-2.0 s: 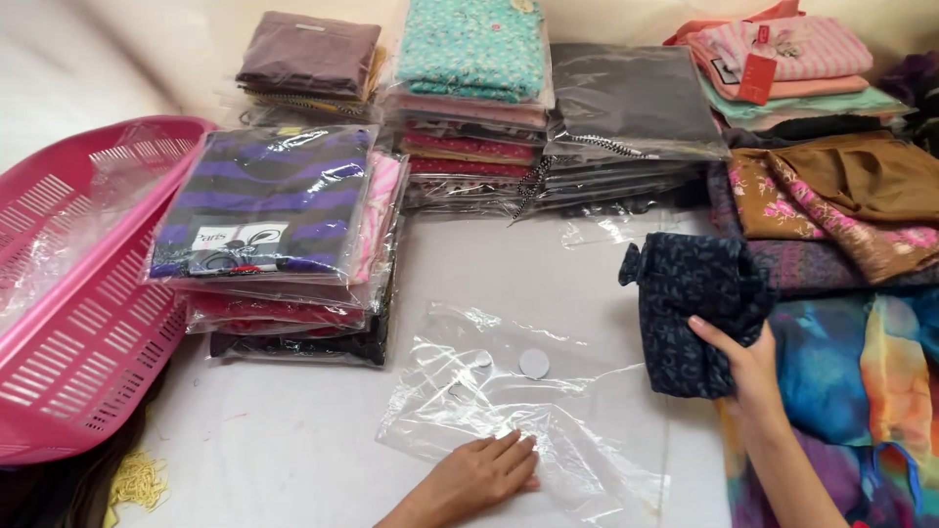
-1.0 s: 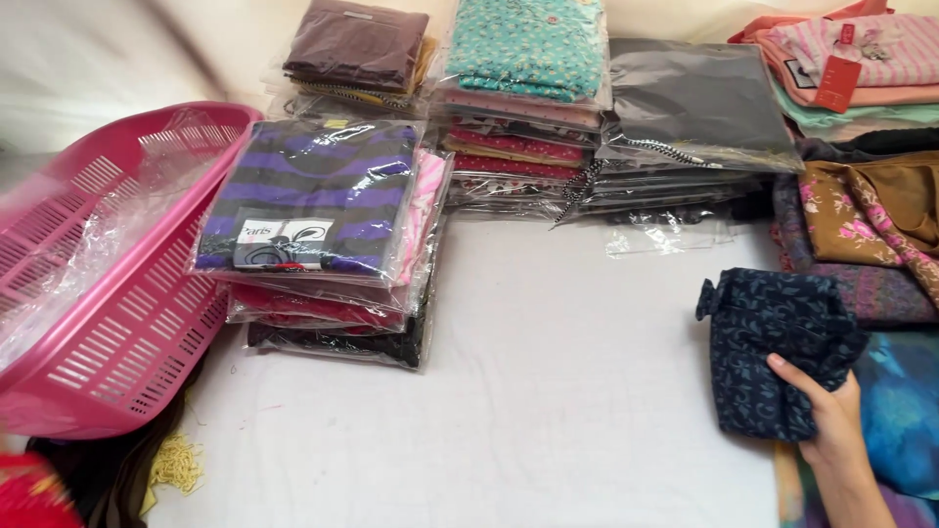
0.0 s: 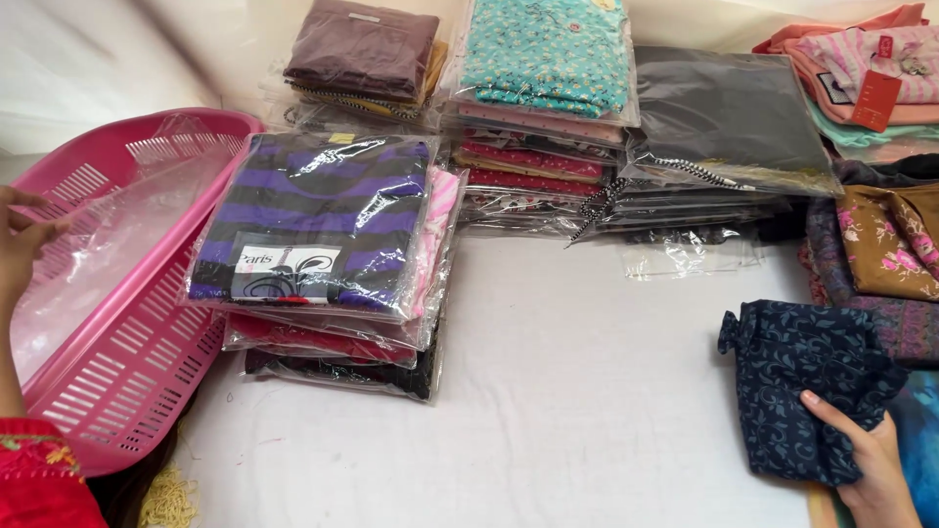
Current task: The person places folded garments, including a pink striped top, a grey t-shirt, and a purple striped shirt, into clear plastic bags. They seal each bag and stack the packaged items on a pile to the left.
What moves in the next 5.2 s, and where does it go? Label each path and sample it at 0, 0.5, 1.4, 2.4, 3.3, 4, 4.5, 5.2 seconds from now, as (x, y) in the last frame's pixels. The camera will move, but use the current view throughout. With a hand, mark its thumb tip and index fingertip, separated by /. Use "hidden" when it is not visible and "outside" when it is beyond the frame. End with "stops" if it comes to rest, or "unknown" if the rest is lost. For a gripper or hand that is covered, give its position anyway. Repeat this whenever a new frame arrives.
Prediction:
folded navy floral garment: (811, 389) (809, 385) (844, 391) (864, 401) (861, 410) (743, 450) (726, 450) (596, 406)
plain clear plastic bag: (91, 267) (34, 100) (525, 367) (589, 435) (590, 399) (594, 367) (586, 376) (579, 396)
left hand: (59, 219)/(42, 222) (199, 179)/(156, 147) (542, 429)/(552, 388) (566, 424)/(568, 391) (638, 459)/(654, 411) (642, 390)/(662, 377) (657, 412)/(677, 391) (671, 451)/(680, 389)
right hand: (806, 400)/(817, 372) (803, 396)/(812, 372) (822, 403)/(860, 371) (834, 413)/(881, 383) (830, 418)/(879, 389) (752, 482)/(754, 417) (710, 467)/(703, 422) (601, 429)/(558, 378)

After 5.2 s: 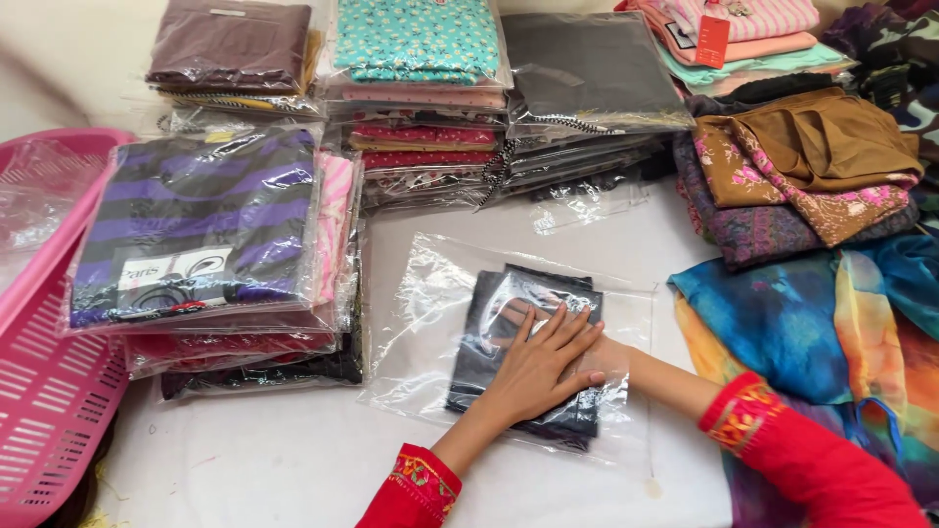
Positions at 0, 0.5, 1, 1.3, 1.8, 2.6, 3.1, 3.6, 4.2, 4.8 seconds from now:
folded navy floral garment: (528, 353) (495, 330) (445, 327) (485, 331) (476, 330) (469, 332) (460, 329) (464, 329) (491, 301) (489, 298)
plain clear plastic bag: (514, 349) (507, 338) (496, 343) (537, 364) (541, 364) (531, 369) (526, 368) (530, 369) (536, 357) (540, 359)
left hand: (601, 379)/(602, 322) (642, 440)/(644, 357) (598, 355)/(588, 300) (605, 372)/(583, 312) (618, 390)/(597, 320) (421, 421)/(420, 398) (424, 425)/(424, 403) (415, 422)/(413, 401) (451, 351)/(404, 308) (451, 393)/(400, 357)
right hand: (537, 374)/(492, 337) (528, 385)/(499, 339) (512, 373)/(493, 316) (571, 396)/(557, 341) (544, 406)/(532, 337) (536, 420)/(510, 379) (455, 393)/(418, 373) (434, 382)/(406, 362) (585, 471)/(559, 442) (602, 301)/(602, 311)

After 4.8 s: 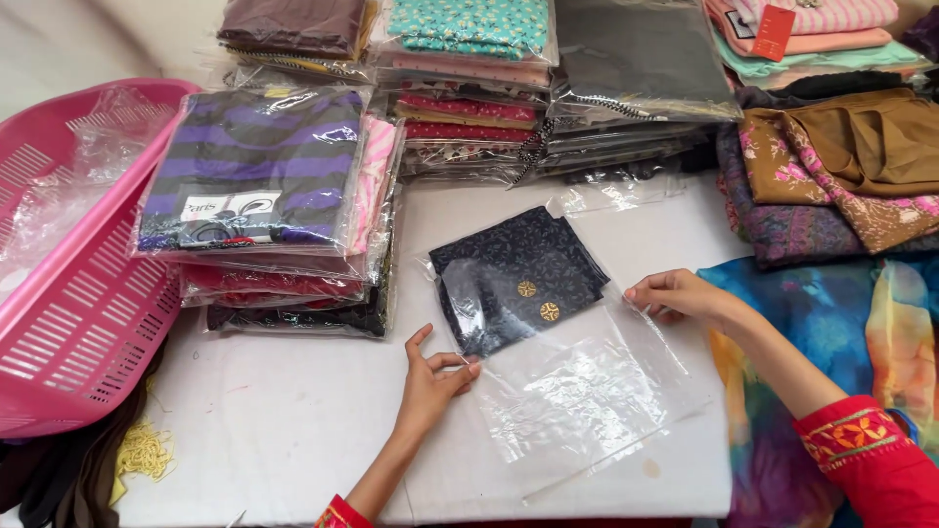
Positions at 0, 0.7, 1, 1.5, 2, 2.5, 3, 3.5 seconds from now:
folded navy floral garment: (518, 280) (538, 173) (555, 292) (560, 289) (589, 306) (584, 314) (583, 321) (608, 277)
plain clear plastic bag: (562, 345) (548, 187) (563, 294) (563, 293) (597, 311) (585, 319) (587, 325) (611, 278)
left hand: (473, 365)/(428, 327) (435, 221)/(405, 210) (463, 358)/(457, 330) (483, 338)/(478, 303) (503, 302)/(485, 280) (510, 311)/(459, 286) (507, 314)/(472, 295) (530, 284)/(507, 270)
right hand: (630, 295)/(629, 305) (692, 162)/(688, 160) (697, 310)/(682, 320) (656, 339)/(650, 291) (679, 320)/(674, 281) (659, 321)/(669, 275) (657, 334)/(690, 307) (676, 303)/(703, 271)

